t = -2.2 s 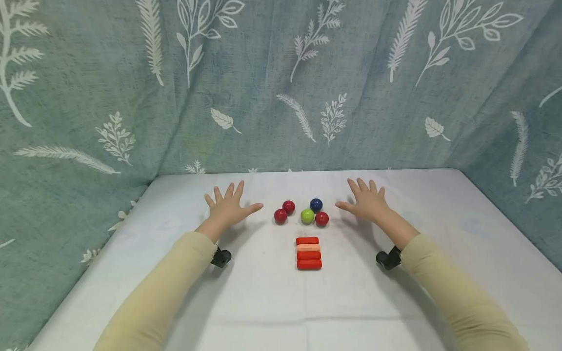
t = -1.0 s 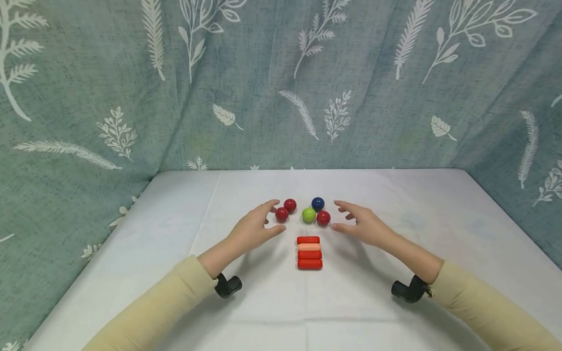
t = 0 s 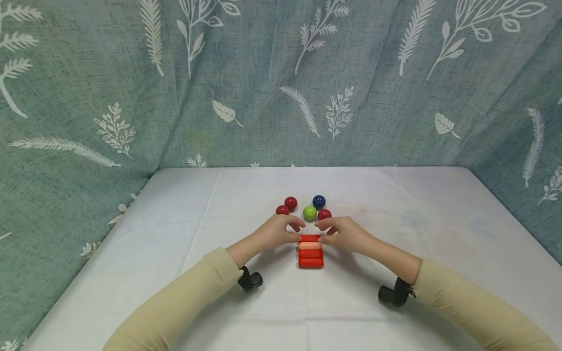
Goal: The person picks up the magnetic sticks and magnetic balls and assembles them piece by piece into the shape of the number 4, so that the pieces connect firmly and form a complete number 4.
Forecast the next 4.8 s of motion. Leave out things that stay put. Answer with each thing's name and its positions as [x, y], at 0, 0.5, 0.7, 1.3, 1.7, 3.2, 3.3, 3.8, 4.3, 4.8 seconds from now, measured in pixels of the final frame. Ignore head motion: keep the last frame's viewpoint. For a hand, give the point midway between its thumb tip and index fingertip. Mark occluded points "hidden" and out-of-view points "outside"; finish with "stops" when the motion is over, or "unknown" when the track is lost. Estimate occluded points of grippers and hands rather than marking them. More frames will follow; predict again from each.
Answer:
red magnetic ball: [282, 211] [282, 211] [282, 211] [282, 211] [282, 211] [282, 211] [282, 211] [282, 212] [280, 219] [277, 226]
left hand: [292, 233] [294, 236] [293, 237] [290, 235] [290, 235] [278, 213] [274, 205] [274, 210] [271, 218] [269, 226]
right hand: [307, 234] [307, 234] [306, 233] [299, 234] [298, 235] [292, 233] stops

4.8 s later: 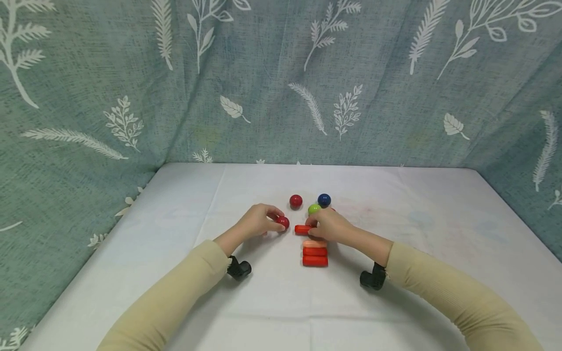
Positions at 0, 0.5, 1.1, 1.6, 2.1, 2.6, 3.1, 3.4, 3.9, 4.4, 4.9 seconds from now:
red magnetic ball: [331, 211] [331, 211] [331, 211] [331, 211] [331, 211] [331, 211] [329, 215] [330, 217] [323, 225] [320, 225] [318, 226]
right hand: [296, 230] [293, 229] [291, 227] [292, 228] [292, 227] [305, 208] [317, 214] [318, 217] [311, 225] [308, 226] [306, 226]

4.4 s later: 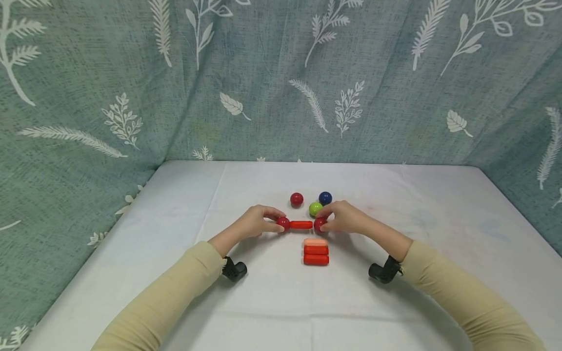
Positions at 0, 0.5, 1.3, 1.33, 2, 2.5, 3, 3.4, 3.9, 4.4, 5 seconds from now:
red magnetic stick: [301, 224] [302, 224] [301, 230] [301, 230] [294, 233] [289, 231] [286, 224] stops
red magnetic ball: [284, 223] [283, 223] [284, 239] [284, 240] [280, 245] [279, 247] [282, 242] [282, 240] stops
red magnetic ball: [321, 224] [319, 224] [315, 221] [315, 221] [306, 221] [297, 218] [289, 211] [285, 209] stops
peach magnetic stick: [316, 243] [316, 243] [316, 243] [316, 243] [316, 243] [315, 242] [315, 241] [316, 240] [313, 238] [306, 238] [304, 238]
left hand: [275, 223] [275, 223] [274, 239] [274, 239] [270, 245] [270, 246] [273, 243] [274, 240] stops
right hand: [309, 224] [307, 224] [303, 222] [303, 222] [310, 230] [307, 241] [306, 242] [305, 243] [304, 238] [297, 238] [296, 239]

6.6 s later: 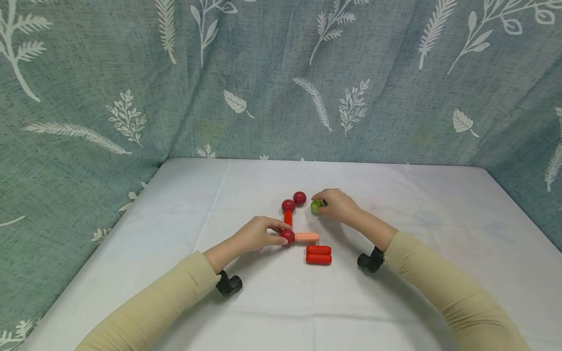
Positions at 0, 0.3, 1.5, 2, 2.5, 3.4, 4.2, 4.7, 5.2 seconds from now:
green magnetic ball: [317, 208] [316, 210] [327, 231] [326, 236] [326, 236] [319, 233] stops
red magnetic stick: [319, 250] [319, 250] [319, 250] [319, 250] [319, 250] [319, 250] [318, 249] [339, 246] [344, 242]
right hand: [304, 207] [303, 209] [313, 231] [314, 235] [313, 236] [306, 233] [313, 250] [333, 248] [332, 243]

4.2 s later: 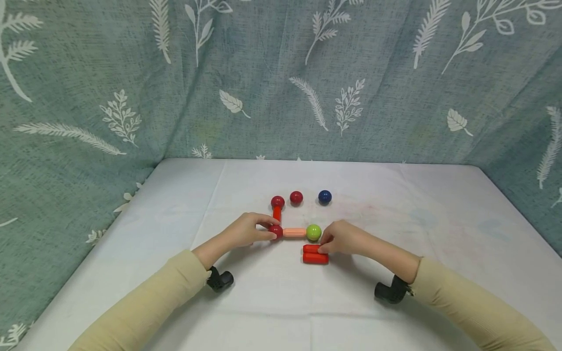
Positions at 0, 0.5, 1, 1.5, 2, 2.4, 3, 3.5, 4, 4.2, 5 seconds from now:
red magnetic stick: [314, 249] [335, 245] [341, 241] [333, 227] [324, 216] [318, 215] [314, 214] stops
left hand: [268, 231] [268, 231] [269, 230] [276, 227] [279, 232] stops
right hand: [310, 249] [330, 248] [328, 242] [318, 223] [312, 210] [307, 209] stops

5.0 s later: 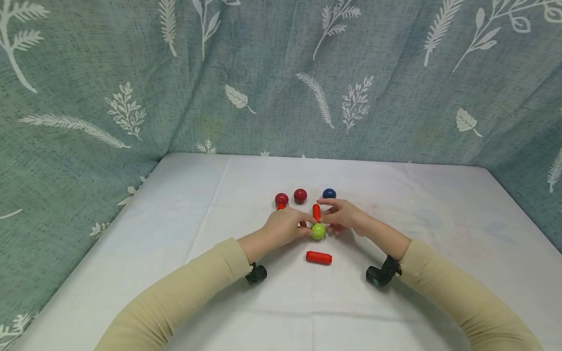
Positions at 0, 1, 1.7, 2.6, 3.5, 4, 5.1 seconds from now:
blue magnetic ball: [329, 195] [318, 197] [315, 201] stops
right hand: [309, 209] [310, 193] [304, 195] [307, 198] [310, 258] stops

